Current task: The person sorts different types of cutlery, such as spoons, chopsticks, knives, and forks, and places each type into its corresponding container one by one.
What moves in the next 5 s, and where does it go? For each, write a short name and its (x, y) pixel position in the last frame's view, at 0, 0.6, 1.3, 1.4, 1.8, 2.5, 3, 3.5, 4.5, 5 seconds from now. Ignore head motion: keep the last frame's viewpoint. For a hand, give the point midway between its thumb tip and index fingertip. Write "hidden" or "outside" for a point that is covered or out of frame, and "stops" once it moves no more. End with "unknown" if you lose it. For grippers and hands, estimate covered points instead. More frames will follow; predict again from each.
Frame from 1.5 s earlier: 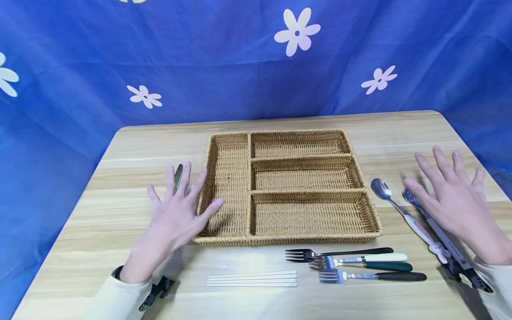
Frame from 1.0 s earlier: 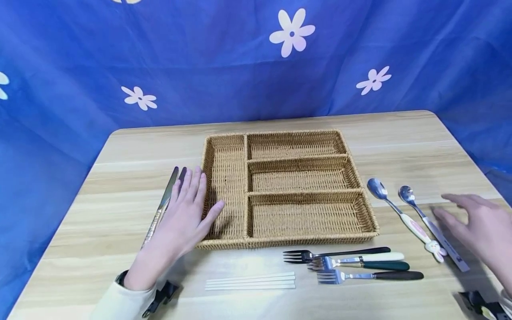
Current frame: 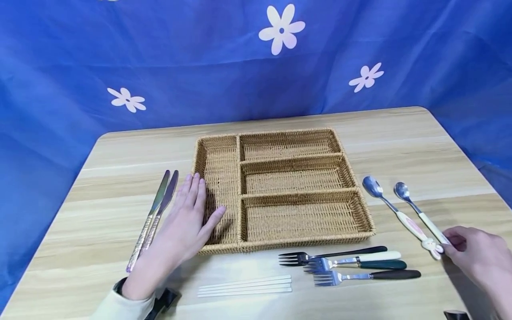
small spoon with plain white handle: (426, 221) (429, 221) (430, 218) (433, 214) (432, 195) (393, 176) (356, 166) (331, 153) (297, 137) (281, 144)
right hand: (432, 244) (437, 247) (443, 238) (443, 235) (448, 209) (410, 180) (377, 167) (349, 153) (315, 141) (297, 148)

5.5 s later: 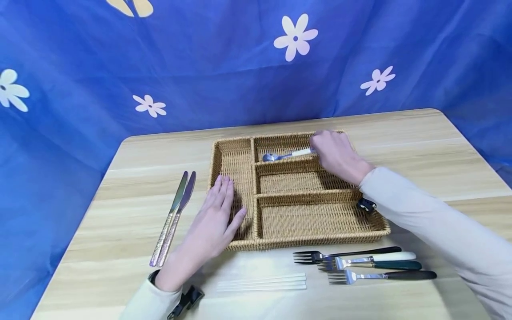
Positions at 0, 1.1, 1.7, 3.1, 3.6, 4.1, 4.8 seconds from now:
right hand: (310, 150) (302, 149) (351, 137) (412, 230) (409, 228) (409, 227) (414, 222)

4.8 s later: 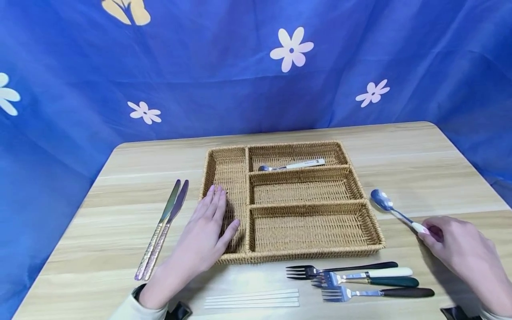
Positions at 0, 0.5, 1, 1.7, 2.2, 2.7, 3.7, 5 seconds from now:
spoon with pink bunny handle: (417, 227) (417, 224) (412, 227) (392, 180) (339, 162) (303, 156) (292, 138) (297, 153)
right hand: (410, 235) (412, 231) (406, 232) (388, 184) (336, 166) (305, 162) (290, 139) (288, 152)

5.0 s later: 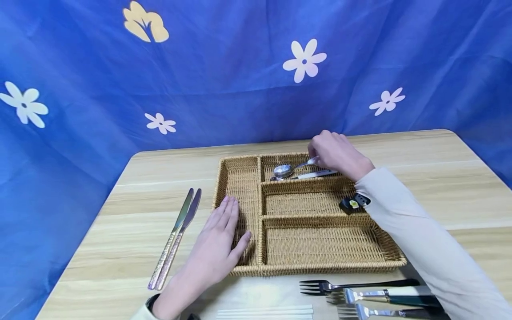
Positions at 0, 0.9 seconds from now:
right hand: (301, 161) (308, 147)

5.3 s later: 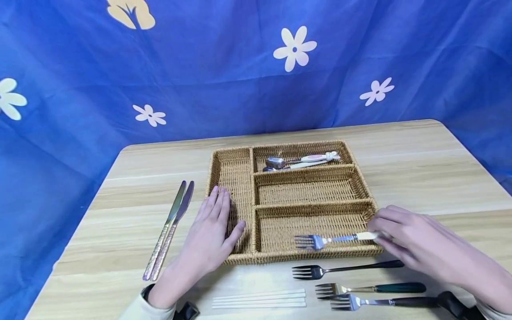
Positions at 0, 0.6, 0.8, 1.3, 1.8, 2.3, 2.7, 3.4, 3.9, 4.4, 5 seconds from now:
fork with white handle: (352, 237) (333, 209) (330, 201) (315, 189) (308, 184) (309, 185) stops
right hand: (358, 238) (339, 209) (334, 199) (318, 188) (310, 183) (314, 186) (320, 181) (382, 215) (377, 263) (371, 267) (381, 268)

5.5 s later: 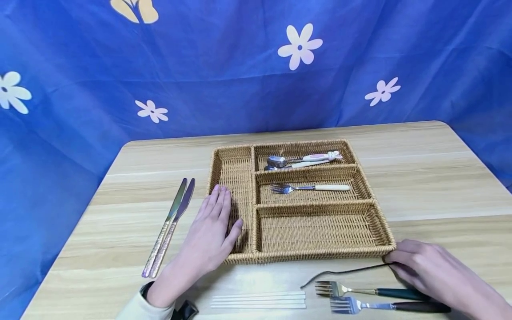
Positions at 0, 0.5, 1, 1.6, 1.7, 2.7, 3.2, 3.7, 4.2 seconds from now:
all-black fork: (356, 270) (352, 267) (355, 261) (347, 205) (340, 199) (312, 193) (307, 193) stops
right hand: (377, 269) (376, 268) (383, 262) (373, 214) (368, 208) (324, 190) (322, 197) (319, 193) (320, 190)

